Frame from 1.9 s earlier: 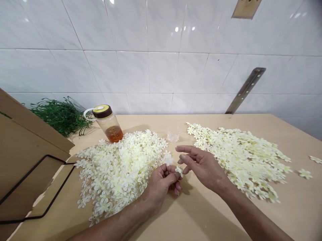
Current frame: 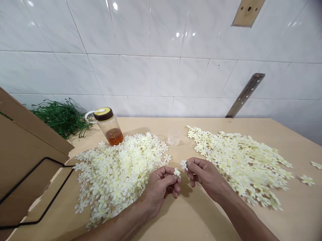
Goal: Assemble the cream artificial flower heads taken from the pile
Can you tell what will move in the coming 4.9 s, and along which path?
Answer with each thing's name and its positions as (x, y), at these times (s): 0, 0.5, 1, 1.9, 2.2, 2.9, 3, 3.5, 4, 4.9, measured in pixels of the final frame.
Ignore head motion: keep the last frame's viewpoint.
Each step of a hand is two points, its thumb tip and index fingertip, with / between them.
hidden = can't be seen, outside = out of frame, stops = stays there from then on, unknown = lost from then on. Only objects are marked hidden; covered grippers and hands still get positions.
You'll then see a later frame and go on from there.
right hand: (186, 163)/(189, 173) (182, 167)/(183, 172) (181, 170)/(178, 172) (182, 171)/(180, 176) (183, 173)/(180, 177) (183, 173)/(181, 179) (184, 173)/(181, 178) (186, 173)/(183, 178) (188, 165)/(189, 174) (181, 172)/(178, 173)

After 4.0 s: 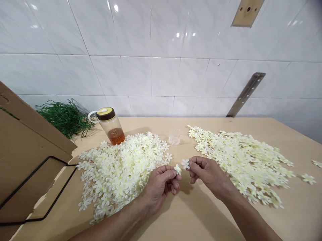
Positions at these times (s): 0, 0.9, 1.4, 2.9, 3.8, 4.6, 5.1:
cream fabric flower: hidden hidden hidden (171, 168) (164, 172) stops
left hand: (177, 174)/(176, 174) (177, 172)/(176, 174) (177, 173)/(177, 175) (180, 177)/(180, 181) (178, 175)/(177, 176) stops
right hand: (189, 164)/(190, 172) (182, 170)/(179, 171) (185, 170)/(183, 175) (186, 161)/(180, 158) (185, 171)/(183, 176) (188, 172)/(185, 178) (184, 172)/(181, 176)

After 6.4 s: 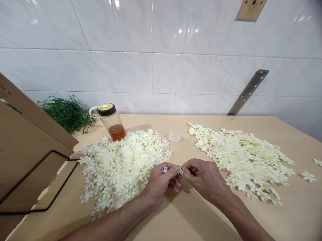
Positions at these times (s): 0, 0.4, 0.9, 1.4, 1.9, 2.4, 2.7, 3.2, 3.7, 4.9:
small stack of cream fabric flowers: (181, 171) (180, 170) (180, 169) (182, 169) (178, 170) (180, 168) (180, 169) (178, 167) (184, 161) (178, 165)
cream fabric flower: hidden hidden (185, 164) (181, 155) hidden hidden hidden hidden hidden hidden
left hand: (180, 166)/(179, 174) (179, 165)/(179, 173) (179, 165)/(177, 172) (179, 166)/(179, 174) (177, 163)/(177, 174) (176, 163)/(177, 174) (178, 165)/(177, 174) (176, 164)/(174, 173) (176, 170)/(176, 158) (178, 164)/(178, 171)
right hand: (189, 171)/(187, 178) (188, 170)/(185, 176) (189, 165)/(189, 170) (187, 156)/(185, 158) (183, 167)/(180, 172) (185, 162)/(185, 170) (188, 156)/(191, 166) (181, 165)/(177, 163) (187, 158)/(184, 159) (182, 166)/(180, 169)

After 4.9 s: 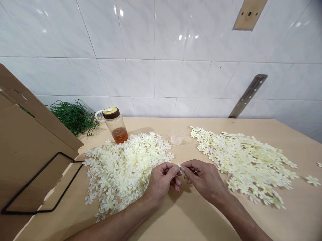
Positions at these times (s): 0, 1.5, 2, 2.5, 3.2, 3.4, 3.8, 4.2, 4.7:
small stack of cream fabric flowers: (180, 167) (179, 170) (180, 170) (180, 168) (181, 168) (182, 168) (181, 167) (183, 167) (188, 176)
left hand: (180, 166)/(180, 173) (178, 165)/(178, 173) (182, 168)/(181, 174) (181, 167)/(182, 174) (180, 166)/(181, 175) (180, 166)/(181, 174) (179, 166)/(180, 173) (180, 166)/(180, 174) (185, 173)/(183, 182)
right hand: (184, 168)/(182, 172) (185, 169)/(182, 175) (186, 169)/(183, 174) (186, 167)/(185, 173) (185, 168)/(183, 174) (187, 169)/(185, 174) (187, 167)/(186, 172) (190, 160)/(191, 167) (189, 160)/(186, 156)

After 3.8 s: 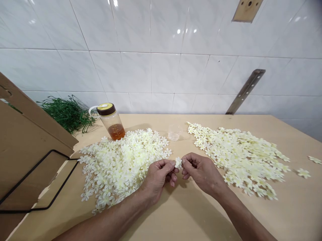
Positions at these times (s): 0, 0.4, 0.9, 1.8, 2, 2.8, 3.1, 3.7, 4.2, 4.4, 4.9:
small stack of cream fabric flowers: (178, 163) (179, 163) (184, 172) (177, 164) (178, 165) (179, 164) (180, 164) (178, 165) (177, 175) (180, 165) (179, 164)
left hand: (176, 162)/(176, 169) (176, 162)/(177, 169) (182, 169)/(180, 177) (177, 162)/(176, 170) (177, 163)/(177, 170) (177, 164)/(177, 169) (178, 164)/(178, 170) (180, 167)/(176, 169) (179, 173)/(179, 167) (182, 168)/(179, 172) (182, 167)/(179, 170)
right hand: (184, 162)/(183, 168) (187, 156)/(188, 163) (186, 156)/(183, 152) (182, 164)/(179, 170) (183, 165)/(181, 169) (183, 160)/(183, 168) (184, 159)/(184, 167) (181, 161)/(184, 169) (185, 159)/(186, 166) (184, 161)/(184, 168) (184, 161)/(184, 168)

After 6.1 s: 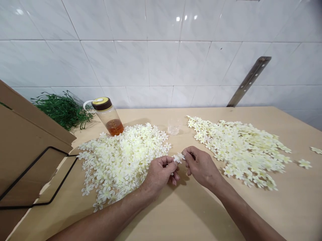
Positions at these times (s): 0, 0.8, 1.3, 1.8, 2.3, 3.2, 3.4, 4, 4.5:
small stack of cream fabric flowers: (178, 158) (179, 162) (176, 160) (178, 179) (172, 172) (173, 173) (173, 173) (176, 176) (177, 173)
cream fabric flower: hidden hidden hidden (191, 148) (181, 157) (187, 154) (188, 152) (190, 149) hidden
left hand: (178, 164)/(178, 168) (180, 167)/(179, 171) (179, 164)/(178, 168) (183, 165)/(186, 171) (180, 160)/(178, 162) (179, 160)/(177, 167) (180, 160)/(177, 168) (179, 159)/(183, 167) (170, 152)/(182, 163)
right hand: (185, 153)/(186, 160) (183, 147)/(179, 144) (178, 157)/(180, 164) (193, 143)/(198, 155) (182, 153)/(190, 165) (187, 149)/(192, 161) (189, 147)/(191, 157) (191, 144)/(195, 156) (185, 149)/(181, 143)

